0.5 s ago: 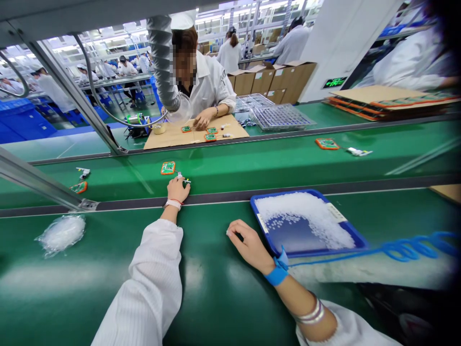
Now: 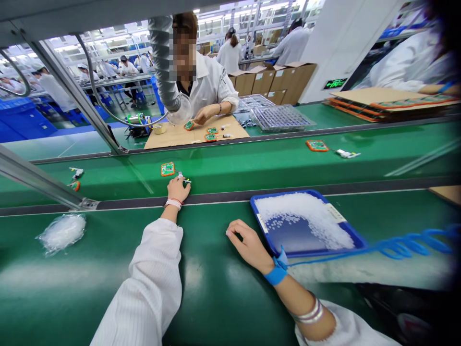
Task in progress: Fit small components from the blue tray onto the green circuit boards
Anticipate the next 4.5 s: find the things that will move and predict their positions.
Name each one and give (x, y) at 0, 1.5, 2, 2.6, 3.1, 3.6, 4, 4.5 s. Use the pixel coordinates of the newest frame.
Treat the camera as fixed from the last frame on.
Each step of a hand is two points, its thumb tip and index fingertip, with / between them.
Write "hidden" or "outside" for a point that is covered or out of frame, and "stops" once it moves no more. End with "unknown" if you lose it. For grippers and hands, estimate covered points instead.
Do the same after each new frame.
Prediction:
green circuit board with orange rim: (189, 125) (189, 125) (220, 211) (226, 246) (222, 247) (225, 246) stops
left hand: (189, 184)/(186, 179) (210, 194)/(206, 182) (220, 221)/(218, 202) (229, 260)/(228, 235) (224, 237)/(225, 240) (222, 237)/(223, 237) stops
right hand: (229, 230)/(231, 239) (238, 226)/(238, 232) (295, 222)/(297, 227) (286, 222)/(287, 227) (230, 238)/(230, 242) (242, 230)/(241, 235) (305, 221)/(306, 226) (301, 220)/(302, 225)

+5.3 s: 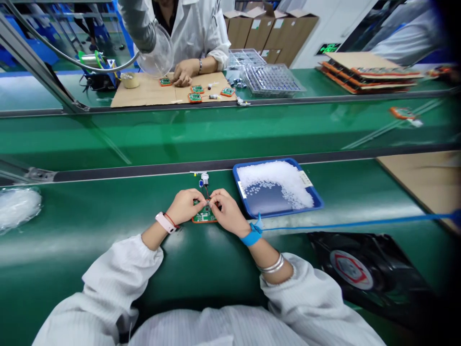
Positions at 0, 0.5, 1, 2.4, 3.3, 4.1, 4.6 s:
green circuit board with orange rim: (205, 213) (212, 209) (185, 142) (120, 147) stops
green circuit board with orange rim: (166, 82) (166, 82) (166, 82) (166, 82) (166, 82) (210, 176) (208, 181)
left hand: (205, 203)/(207, 207) (209, 221)/(208, 195) (190, 148)/(178, 131) (199, 180)/(199, 170) (191, 175)/(192, 167) (206, 183)/(201, 164) (212, 191)/(213, 168)
right hand: (212, 203)/(210, 209) (241, 188)/(239, 193) (244, 185)/(242, 189) (240, 188)/(238, 192) (237, 189)/(237, 194) (236, 190)/(236, 195) (285, 182)/(285, 187)

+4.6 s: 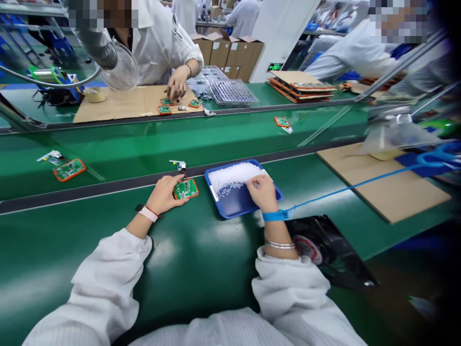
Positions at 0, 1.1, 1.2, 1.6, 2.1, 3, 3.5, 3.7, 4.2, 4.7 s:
green circuit board with orange rim: (185, 189) (177, 217) (176, 216) (175, 216) (178, 214) (171, 216) (171, 215) (172, 216) (163, 152) (150, 157)
left hand: (187, 199)/(185, 176) (182, 205)/(184, 207) (182, 205)/(183, 207) (180, 204)/(182, 208) (182, 207)/(182, 201) (182, 204)/(186, 204) (182, 204)/(183, 208) (181, 205)/(180, 206) (164, 158)/(157, 153) (162, 160)/(156, 153)
right hand: (250, 182)/(250, 186) (187, 205)/(186, 209) (187, 204)/(187, 208) (187, 204)/(187, 208) (241, 182)/(241, 186) (190, 203)/(189, 208) (187, 204)/(187, 209) (187, 204)/(187, 209) (196, 191)/(194, 194) (194, 192)/(193, 198)

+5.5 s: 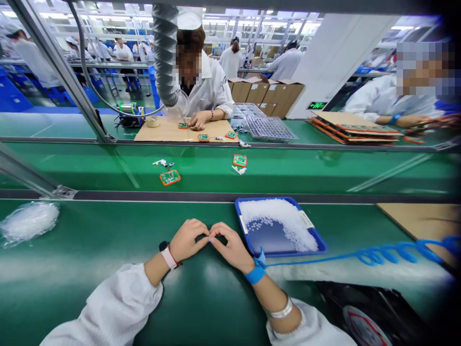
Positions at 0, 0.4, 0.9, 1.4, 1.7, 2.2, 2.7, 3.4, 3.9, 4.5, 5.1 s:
green circuit board with orange rim: (183, 126) (183, 126) (183, 126) (183, 126) (183, 126) (219, 201) (223, 206) (212, 244) (207, 241) (216, 242) (217, 242)
left hand: (213, 239)/(212, 238) (215, 247)/(209, 241) (216, 249)/(206, 245) (217, 252)/(205, 245) (215, 247)/(208, 242) (218, 217)/(218, 191) (222, 218)/(223, 197) (211, 234)/(213, 233) (210, 232)/(210, 237) (210, 259)/(214, 232) (217, 261)/(218, 233)
right hand: (211, 237)/(212, 241) (207, 245)/(217, 249) (207, 250)/(219, 256) (210, 255)/(219, 256) (217, 251)/(220, 256) (280, 216)/(279, 218) (274, 225)/(275, 230) (215, 233)/(215, 238) (216, 232)/(216, 238) (271, 218)/(271, 223) (273, 222)/(273, 227)

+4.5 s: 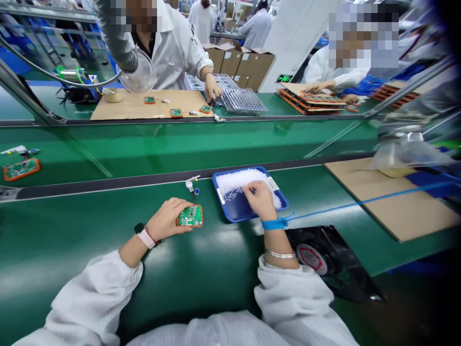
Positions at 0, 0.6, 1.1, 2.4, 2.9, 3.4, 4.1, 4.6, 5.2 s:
green circuit board with orange rim: (190, 216) (189, 216) (183, 217) (158, 150) (4, 167) stops
left hand: (192, 233)/(194, 208) (198, 233)/(198, 208) (194, 211)/(197, 214) (165, 157)/(154, 143) (196, 191)/(198, 184) (199, 215)/(201, 211) (200, 215)/(201, 212) (201, 218)/(202, 214) (203, 221)/(203, 215)
right hand: (244, 187)/(244, 192) (246, 190)/(246, 194) (199, 210)/(198, 215) (215, 193)/(206, 196) (211, 195)/(203, 197) (201, 205)/(200, 217) (198, 211)/(196, 219) (201, 207)/(200, 219) (205, 203)/(202, 216)

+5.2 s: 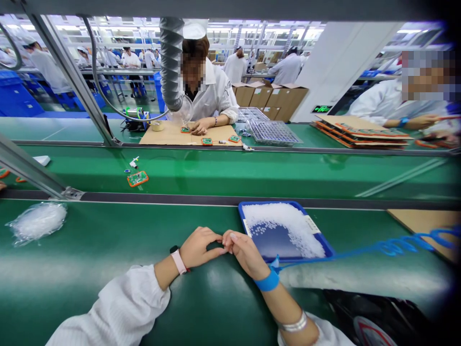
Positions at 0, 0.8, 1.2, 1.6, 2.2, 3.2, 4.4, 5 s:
green circuit board with orange rim: (186, 130) (186, 130) (186, 130) (186, 130) (216, 212) (211, 240) (211, 245) (212, 245)
left hand: (227, 252)/(227, 245) (225, 250)/(227, 246) (225, 250)/(225, 247) (223, 246)/(223, 242) (217, 229)/(211, 220) (213, 255)/(214, 228) (212, 237)/(213, 233) (213, 238)/(214, 235)
right hand: (230, 233)/(226, 246) (232, 234)/(228, 246) (228, 236)/(224, 248) (229, 236)/(225, 246) (247, 231)/(242, 238) (279, 227)/(279, 233) (249, 225)/(247, 229) (277, 227)/(278, 231)

